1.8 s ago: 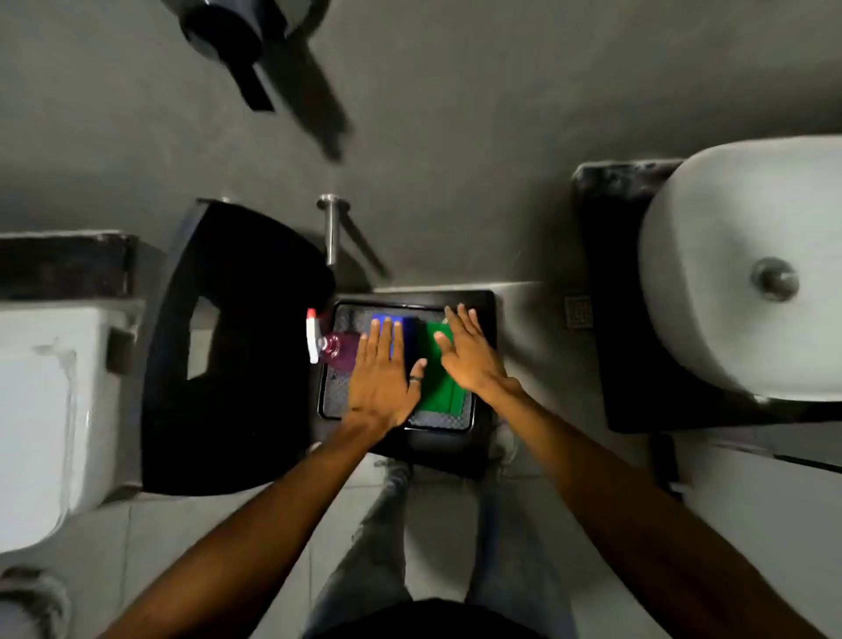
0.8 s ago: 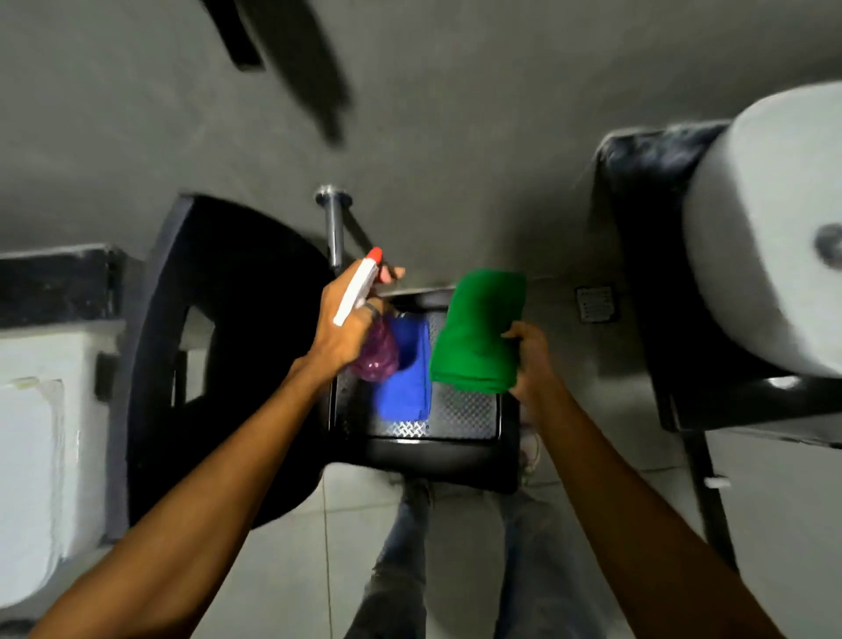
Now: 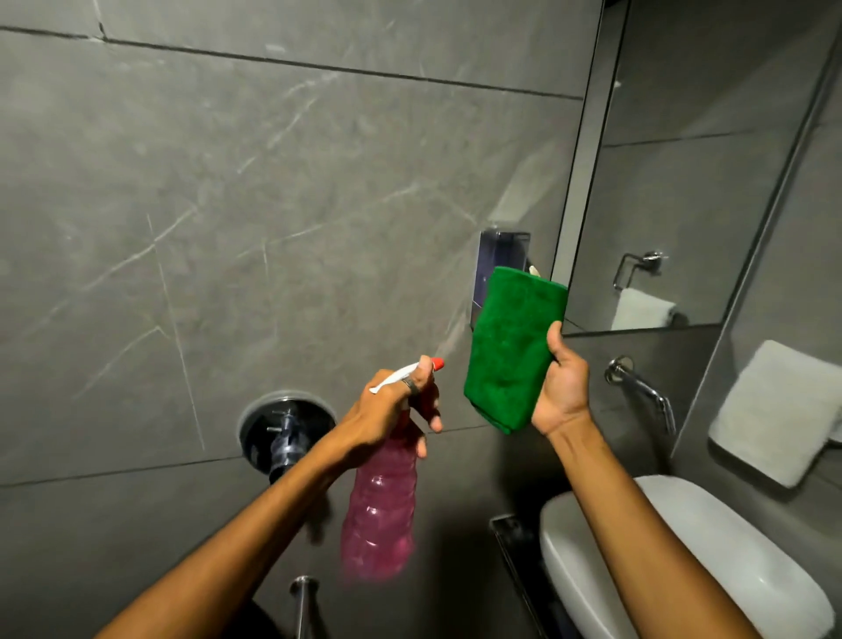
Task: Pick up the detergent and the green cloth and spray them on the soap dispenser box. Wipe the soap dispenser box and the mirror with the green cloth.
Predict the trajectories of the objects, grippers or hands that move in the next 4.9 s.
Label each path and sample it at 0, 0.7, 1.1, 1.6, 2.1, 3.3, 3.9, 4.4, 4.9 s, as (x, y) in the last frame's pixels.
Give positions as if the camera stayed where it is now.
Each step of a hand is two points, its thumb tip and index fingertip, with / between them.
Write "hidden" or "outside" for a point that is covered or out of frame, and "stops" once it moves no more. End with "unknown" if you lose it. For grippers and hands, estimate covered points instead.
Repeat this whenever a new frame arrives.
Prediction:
pink spray bottle: (384, 487) (392, 525) outside outside stops
green cloth: (514, 348) (516, 368) (478, 463) (431, 601) (428, 592) outside (770, 28) (735, 38) (655, 109)
left hand: (432, 358)/(445, 368) (434, 393)/(450, 416) (377, 568)/(379, 554) outside outside (554, 37)/outside (561, 74)/(558, 10) (562, 75)/(562, 6) (555, 137)/(550, 77)
right hand: (549, 327)/(506, 321) (549, 344)/(509, 340) (500, 436)/(469, 436) (460, 581)/(429, 580) (461, 567)/(430, 565) outside outside outside (622, 101)/(641, 53)

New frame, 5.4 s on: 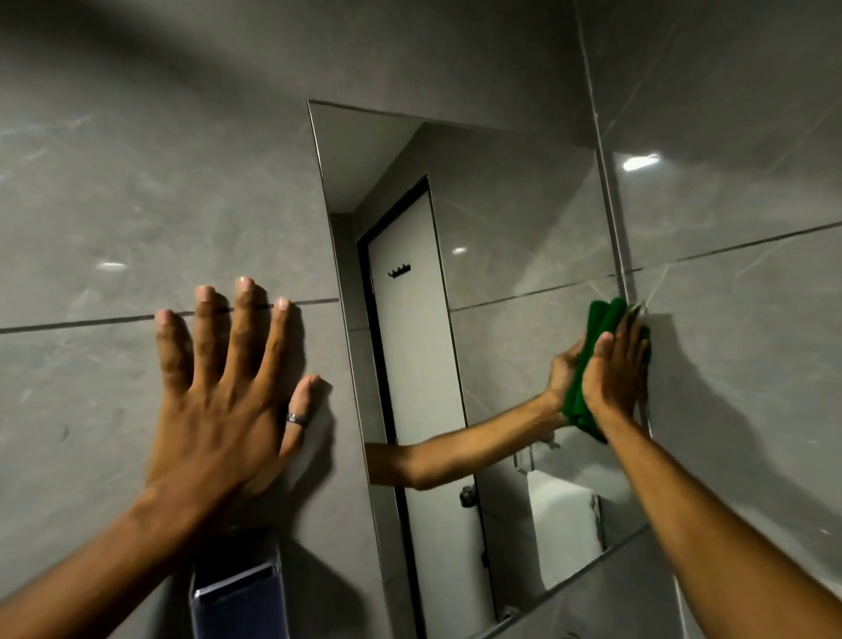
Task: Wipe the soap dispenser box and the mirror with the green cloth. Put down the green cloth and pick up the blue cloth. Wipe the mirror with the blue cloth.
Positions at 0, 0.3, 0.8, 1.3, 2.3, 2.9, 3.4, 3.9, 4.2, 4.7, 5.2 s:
green cloth: (610, 369) (490, 375) (491, 485) (634, 487) hidden hidden hidden hidden hidden hidden hidden
blue cloth: hidden hidden hidden hidden hidden hidden hidden hidden hidden outside (568, 516)
left hand: (313, 386)/(280, 300) (316, 385)/(280, 296) (305, 426)/(290, 339) (307, 427)/(294, 339) outside unknown
right hand: (611, 340)/(631, 322) (467, 342)/(491, 305) (458, 475)/(474, 419) (624, 461)/(648, 439) outside unknown

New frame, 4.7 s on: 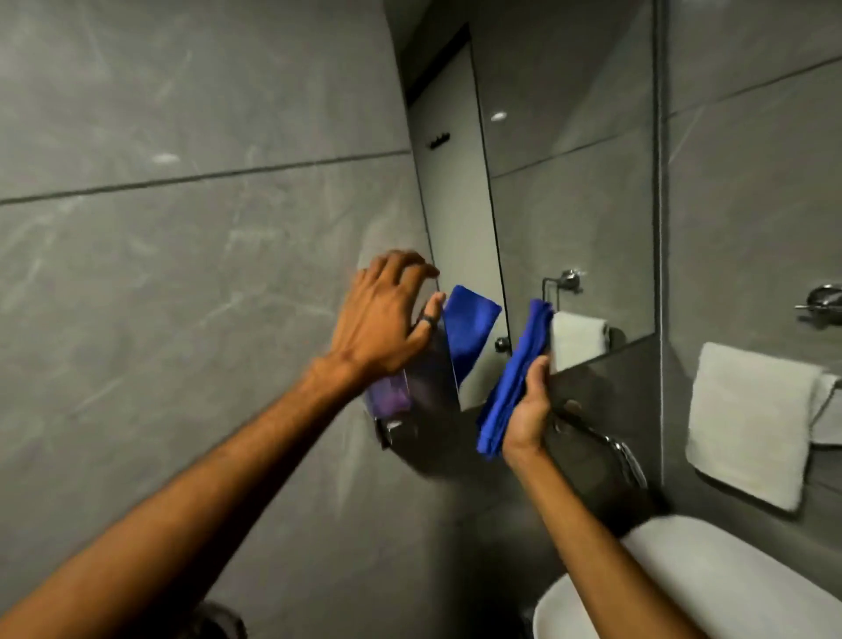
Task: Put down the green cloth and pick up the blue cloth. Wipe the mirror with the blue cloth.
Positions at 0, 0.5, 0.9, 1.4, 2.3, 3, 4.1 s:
blue cloth: (514, 379) (579, 320) (627, 308) (462, 262) (521, 200) (574, 39) (415, 271)
left hand: (438, 298)/(431, 275) (411, 244)/(401, 185) (412, 242)/(402, 181) (392, 191)/(375, 134) (391, 168)/(373, 102) (389, 164)/(345, 97) (367, 225)/(356, 207)
right hand: (536, 362)/(522, 345) (561, 313)/(576, 286) (622, 286)/(638, 271) (430, 271)/(429, 230) (482, 191)/(507, 152) (555, 4)/outside (441, 234)/(417, 234)

